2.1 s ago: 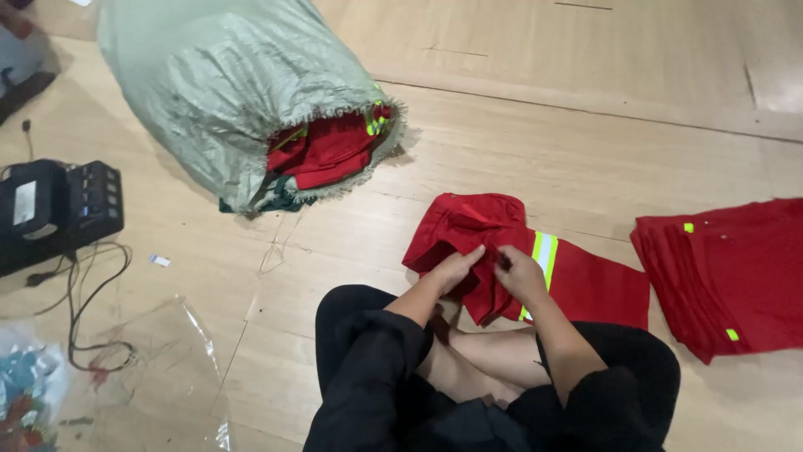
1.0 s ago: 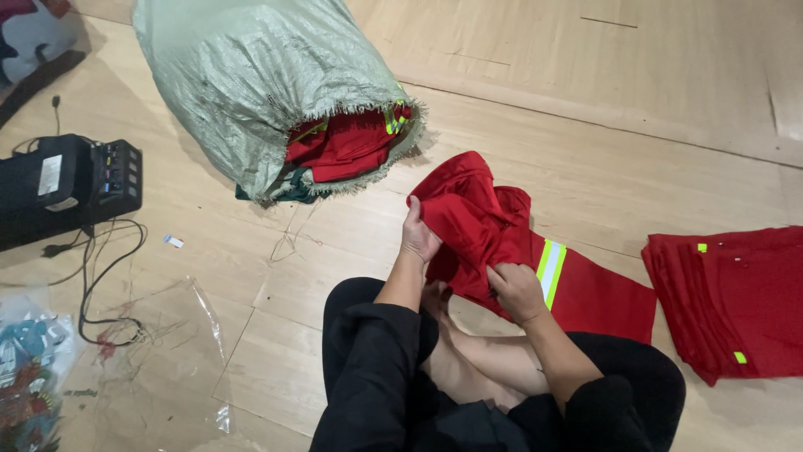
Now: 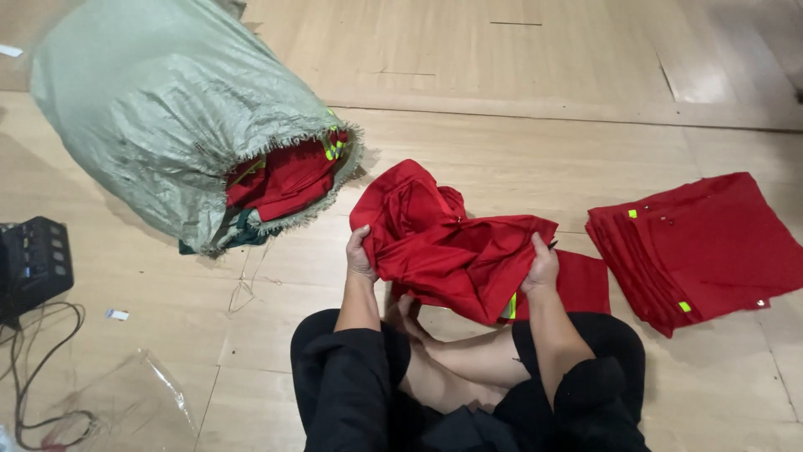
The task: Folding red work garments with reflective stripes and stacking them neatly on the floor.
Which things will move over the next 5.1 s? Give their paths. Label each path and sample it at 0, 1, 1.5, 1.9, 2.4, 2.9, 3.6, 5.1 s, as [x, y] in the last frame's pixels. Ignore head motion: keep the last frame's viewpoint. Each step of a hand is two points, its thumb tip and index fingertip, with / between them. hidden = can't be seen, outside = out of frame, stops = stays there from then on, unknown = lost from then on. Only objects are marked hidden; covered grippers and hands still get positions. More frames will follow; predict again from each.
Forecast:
red work trousers with reflective stripes: [458, 251] [473, 253] [482, 257] [475, 263] [438, 265] [429, 257] [431, 265] [455, 231]
small red thread snips: [552, 245] hidden hidden hidden [543, 247] [464, 277] [271, 297] [240, 334]
left hand: [370, 227]/[379, 214] [476, 299]/[481, 272] [460, 273]/[446, 232] [460, 289]/[459, 240] [322, 241]/[300, 257] [467, 297]/[461, 274] [314, 250]/[288, 280] [418, 294]/[401, 254]
right hand: [533, 232]/[531, 231] [460, 268]/[469, 251] [493, 254]/[496, 242] [473, 271]/[472, 261] [532, 240]/[531, 241] [468, 254]/[448, 248] [456, 312]/[456, 297] [541, 234]/[575, 240]

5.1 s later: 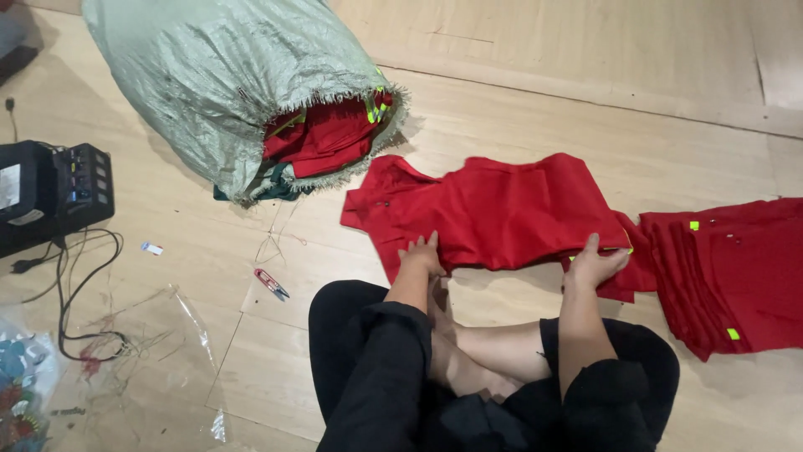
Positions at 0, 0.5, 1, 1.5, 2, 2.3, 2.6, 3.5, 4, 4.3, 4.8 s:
red work trousers with reflective stripes: [496, 216] [500, 221] [505, 222] [482, 233] [529, 161] [587, 151] [586, 166] [605, 165] [590, 218] [529, 233] [521, 224]
left hand: [446, 274]/[434, 230] [449, 271]/[437, 239] [457, 255]/[452, 225] [484, 264]/[473, 212] [449, 231]/[442, 192] [427, 213]/[433, 207] [466, 235]/[465, 241] [501, 269]/[482, 241] [410, 211]/[401, 208] [368, 190]/[356, 176] [391, 233]/[381, 240]
right hand: [589, 232]/[626, 244] [593, 239]/[608, 244] [581, 238]/[573, 251] [474, 248]/[479, 268] [622, 202]/[595, 173] [670, 179]/[631, 144] [700, 191]/[656, 150] [728, 200]/[693, 148] [765, 148]/[725, 184] [555, 221]/[567, 213] [518, 276]/[520, 247]

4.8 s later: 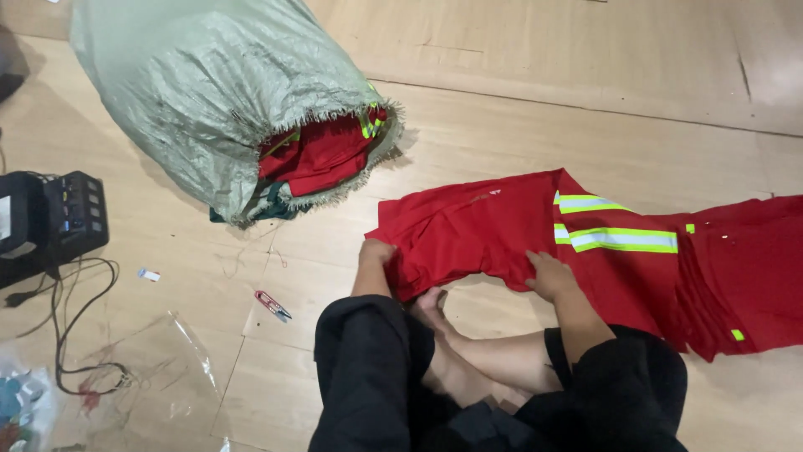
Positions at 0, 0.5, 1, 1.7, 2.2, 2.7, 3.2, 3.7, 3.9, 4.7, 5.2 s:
red work trousers with reflective stripes: [527, 230] [532, 230] [539, 239] [537, 229] [537, 248] [505, 267] [508, 265] [501, 261] [480, 248] [469, 238] [466, 248]
left hand: [397, 245]/[387, 252] [430, 231]/[430, 223] [402, 217]/[409, 224] [457, 252]/[458, 248] [449, 276]/[432, 290] [348, 227]/[354, 220] [347, 224]/[337, 223] [424, 258]/[405, 257] [387, 235]/[369, 236] [310, 247]/[291, 258] [380, 255]/[374, 250]
right hand: [525, 281]/[526, 251] [502, 263]/[505, 237] [473, 257]/[476, 247] [507, 251]/[512, 242] [461, 287]/[477, 272] [515, 266]/[526, 261] [536, 265]/[546, 260] [516, 279]/[534, 274] [568, 259]/[574, 237] [717, 279]/[711, 269] [548, 283]/[542, 262]

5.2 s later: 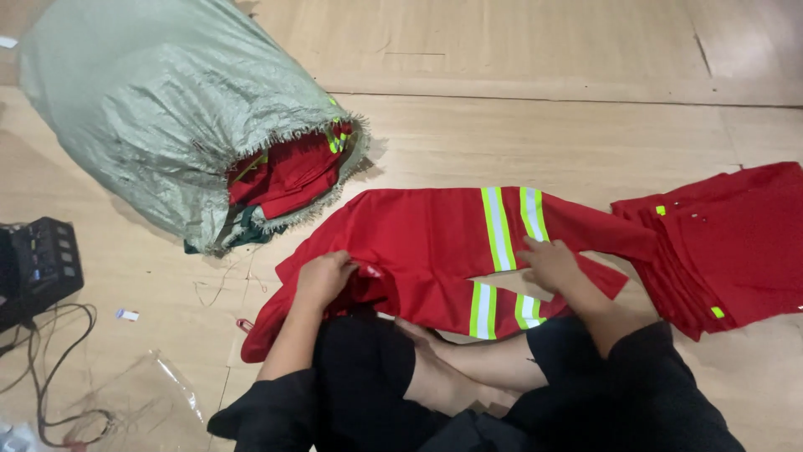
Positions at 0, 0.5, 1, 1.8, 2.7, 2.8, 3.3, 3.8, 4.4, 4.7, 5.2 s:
red work trousers with reflective stripes: [439, 251] [440, 250] [440, 263] [484, 259] [510, 253] [503, 259] [502, 261] [501, 261] [493, 278] [459, 282] [448, 275]
left hand: [354, 268]/[348, 264] [383, 282]/[380, 289] [329, 283]/[325, 284] [392, 298]/[386, 246] [459, 296]/[461, 296] [482, 320]/[486, 318] [485, 305]/[482, 285] [440, 283]/[450, 271] [405, 294]/[423, 289] [326, 264]/[331, 264] [273, 265]/[270, 270]
right hand: [524, 277]/[517, 256] [459, 269]/[446, 259] [494, 261]/[493, 258] [596, 234]/[594, 236] [482, 305]/[482, 295] [479, 294]/[475, 281] [474, 301]/[475, 292] [456, 294]/[462, 275] [472, 285]/[483, 260] [449, 268]/[446, 236] [481, 251]/[477, 243]

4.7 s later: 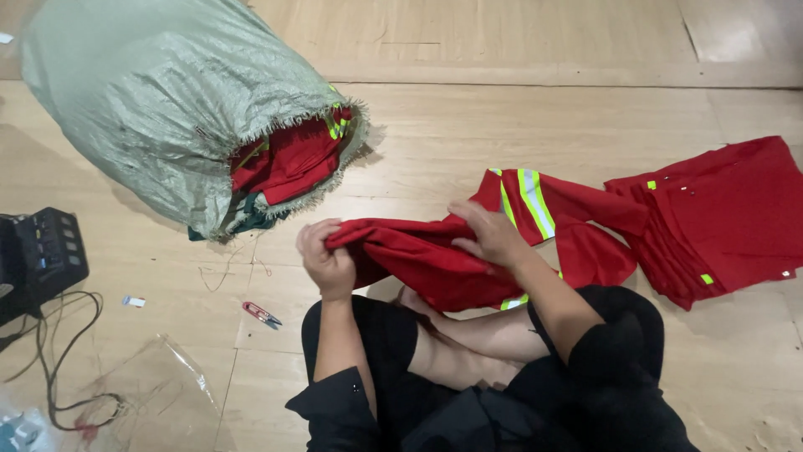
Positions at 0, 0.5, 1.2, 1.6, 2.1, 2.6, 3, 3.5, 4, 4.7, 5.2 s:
red work trousers with reflective stripes: [464, 251] [453, 248] [446, 258] [453, 253] [450, 266] [393, 214] [361, 235] [347, 245] [343, 247] [322, 251] [373, 244]
left hand: [336, 236]/[341, 234] [284, 240]/[281, 243] [281, 242]/[275, 247] [263, 261]/[259, 258] [434, 260]/[430, 250] [319, 214]/[309, 212] [254, 220]/[244, 228] [271, 213]/[253, 224] [271, 232]/[259, 236] [207, 236]/[189, 251] [264, 254]/[238, 256]
right hand: [453, 241]/[450, 209] [482, 227]/[478, 220] [464, 283]/[472, 267] [491, 249]/[494, 246] [443, 249]/[445, 249] [520, 224]/[520, 215] [556, 198]/[554, 195] [513, 217]/[511, 195] [484, 256]/[481, 251] [457, 210]/[457, 204] [587, 181]/[590, 173]

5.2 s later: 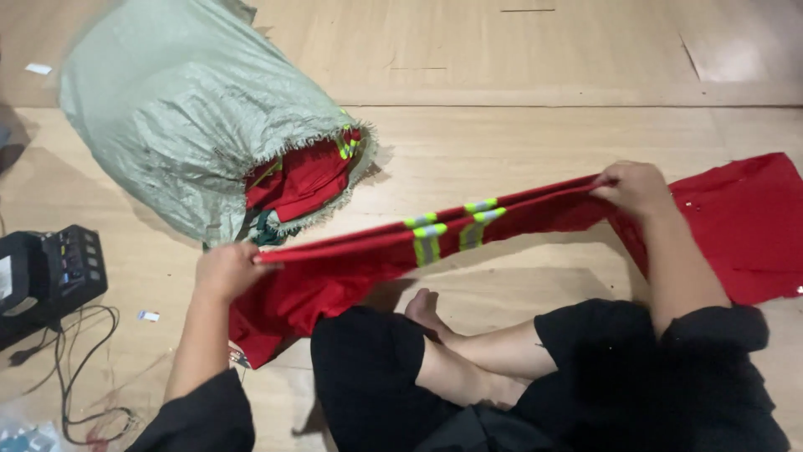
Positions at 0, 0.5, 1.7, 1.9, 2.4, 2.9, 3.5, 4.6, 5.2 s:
red work trousers with reflective stripes: [383, 255] [393, 249] [412, 235] [412, 246] [379, 236] [393, 248] [385, 258] [388, 249] [394, 240]
left hand: [278, 264]/[252, 267] [227, 255]/[233, 253] [304, 294]/[311, 274] [246, 262]/[252, 276] [213, 208]/[215, 190] [328, 298]/[316, 281] [360, 319]/[353, 292] [343, 299]/[341, 296] [310, 284]/[315, 269]
right hand: [593, 192]/[595, 184] [604, 178]/[612, 173] [625, 192]/[624, 184] [663, 183]/[634, 165] [618, 154]/[627, 157] [535, 263]/[536, 250] [573, 259]/[580, 259] [582, 234]/[585, 240] [603, 174]/[607, 173]

